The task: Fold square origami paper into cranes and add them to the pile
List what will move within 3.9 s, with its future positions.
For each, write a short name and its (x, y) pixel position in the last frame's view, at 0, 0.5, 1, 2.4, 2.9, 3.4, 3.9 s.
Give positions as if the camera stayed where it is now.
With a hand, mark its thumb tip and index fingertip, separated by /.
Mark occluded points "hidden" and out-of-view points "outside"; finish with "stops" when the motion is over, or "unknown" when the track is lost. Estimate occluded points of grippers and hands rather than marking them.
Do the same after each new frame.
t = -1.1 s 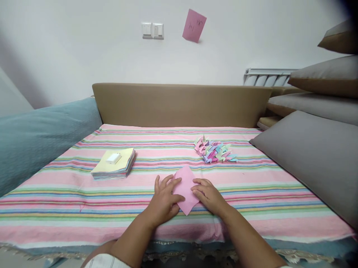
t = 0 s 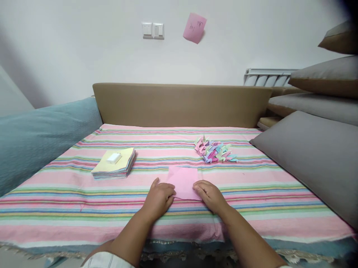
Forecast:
left hand: (173, 197)/(177, 197) (164, 194)/(169, 194) (160, 190)/(166, 189) (174, 192)/(180, 190) (187, 208)/(186, 189) (187, 208)/(187, 189) (178, 200)/(177, 190)
right hand: (196, 187)/(192, 190) (203, 189)/(193, 186) (199, 189)/(192, 186) (198, 186)/(201, 190) (198, 185)/(197, 185) (191, 193)/(185, 188) (200, 187)/(196, 187)

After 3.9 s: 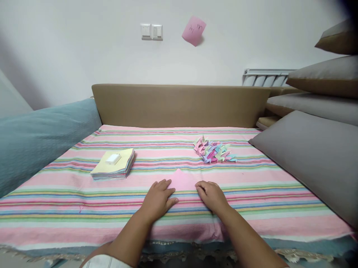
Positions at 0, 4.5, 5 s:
left hand: (177, 200)/(177, 190) (167, 192)/(164, 196) (167, 192)/(164, 196)

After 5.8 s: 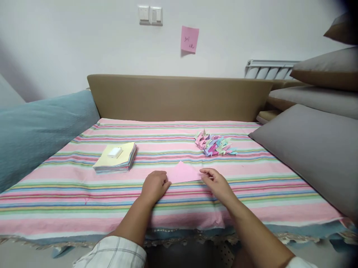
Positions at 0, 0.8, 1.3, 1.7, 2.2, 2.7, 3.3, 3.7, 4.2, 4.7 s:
left hand: (170, 182)/(166, 186) (166, 181)/(169, 181) (161, 182)/(168, 183) (173, 195)/(180, 187) (174, 190)/(180, 188) (166, 185)/(175, 185) (167, 185)/(175, 184) (171, 185)/(174, 182) (173, 180)/(167, 186) (172, 181)/(167, 183)
right hand: (202, 176)/(200, 172) (201, 179)/(198, 179) (205, 182)/(196, 181) (204, 183)/(195, 180) (207, 184)/(195, 177) (203, 183)/(197, 177) (202, 182)/(194, 177) (203, 184)/(194, 180) (198, 180)/(200, 185) (197, 178)/(201, 184)

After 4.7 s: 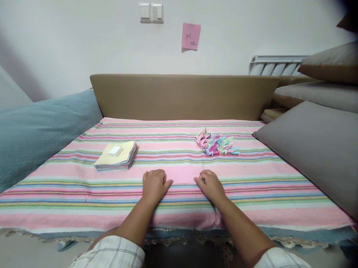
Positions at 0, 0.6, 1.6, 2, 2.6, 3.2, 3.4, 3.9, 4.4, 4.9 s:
left hand: (171, 181)/(165, 182) (179, 186)/(184, 184) (178, 186)/(184, 184) (171, 185)/(177, 185) (168, 181)/(166, 174) (168, 182)/(166, 173) (168, 182)/(167, 174) (168, 183)/(167, 176) (167, 182)/(165, 165) (167, 183)/(169, 183)
right hand: (196, 178)/(200, 184) (196, 178)/(200, 180) (198, 186)/(195, 186) (199, 185)/(196, 185) (199, 185)/(196, 186) (198, 184)/(199, 175) (199, 184)/(199, 176) (198, 184)/(199, 173) (199, 184)/(199, 180) (204, 184)/(199, 184)

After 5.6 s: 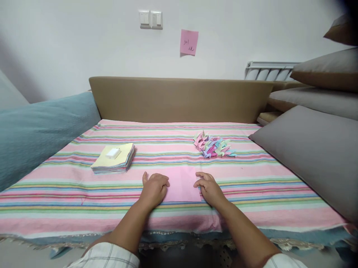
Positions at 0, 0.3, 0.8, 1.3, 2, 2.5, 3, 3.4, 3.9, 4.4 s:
left hand: (163, 186)/(170, 188) (183, 204)/(183, 191) (185, 206)/(185, 195) (185, 205)/(185, 195) (184, 200)/(184, 199) (170, 193)/(174, 196) (169, 189)/(176, 185) (168, 191)/(178, 189) (174, 191)/(171, 191) (172, 185)/(165, 190)
right hand: (203, 186)/(193, 188) (203, 186)/(193, 187) (202, 186)/(193, 187) (202, 185)/(194, 187) (202, 184)/(194, 185) (203, 182)/(195, 177) (202, 187)/(196, 185) (197, 192)/(193, 186) (195, 187)/(192, 187) (195, 182)/(199, 188)

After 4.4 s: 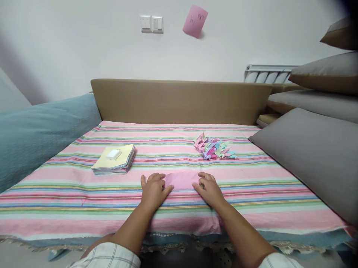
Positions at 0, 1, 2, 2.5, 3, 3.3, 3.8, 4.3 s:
left hand: (173, 186)/(165, 192) (182, 193)/(190, 189) (165, 192)/(169, 192) (165, 189)/(165, 184) (167, 190)/(167, 189) (162, 189)/(169, 189) (174, 195)/(176, 195) (163, 187)/(167, 186)
right hand: (195, 183)/(199, 190) (194, 184)/(199, 189) (193, 188)/(199, 188) (193, 188)/(198, 186) (196, 186)/(195, 184) (198, 184)/(194, 186) (201, 185)/(195, 185) (195, 196)/(191, 195)

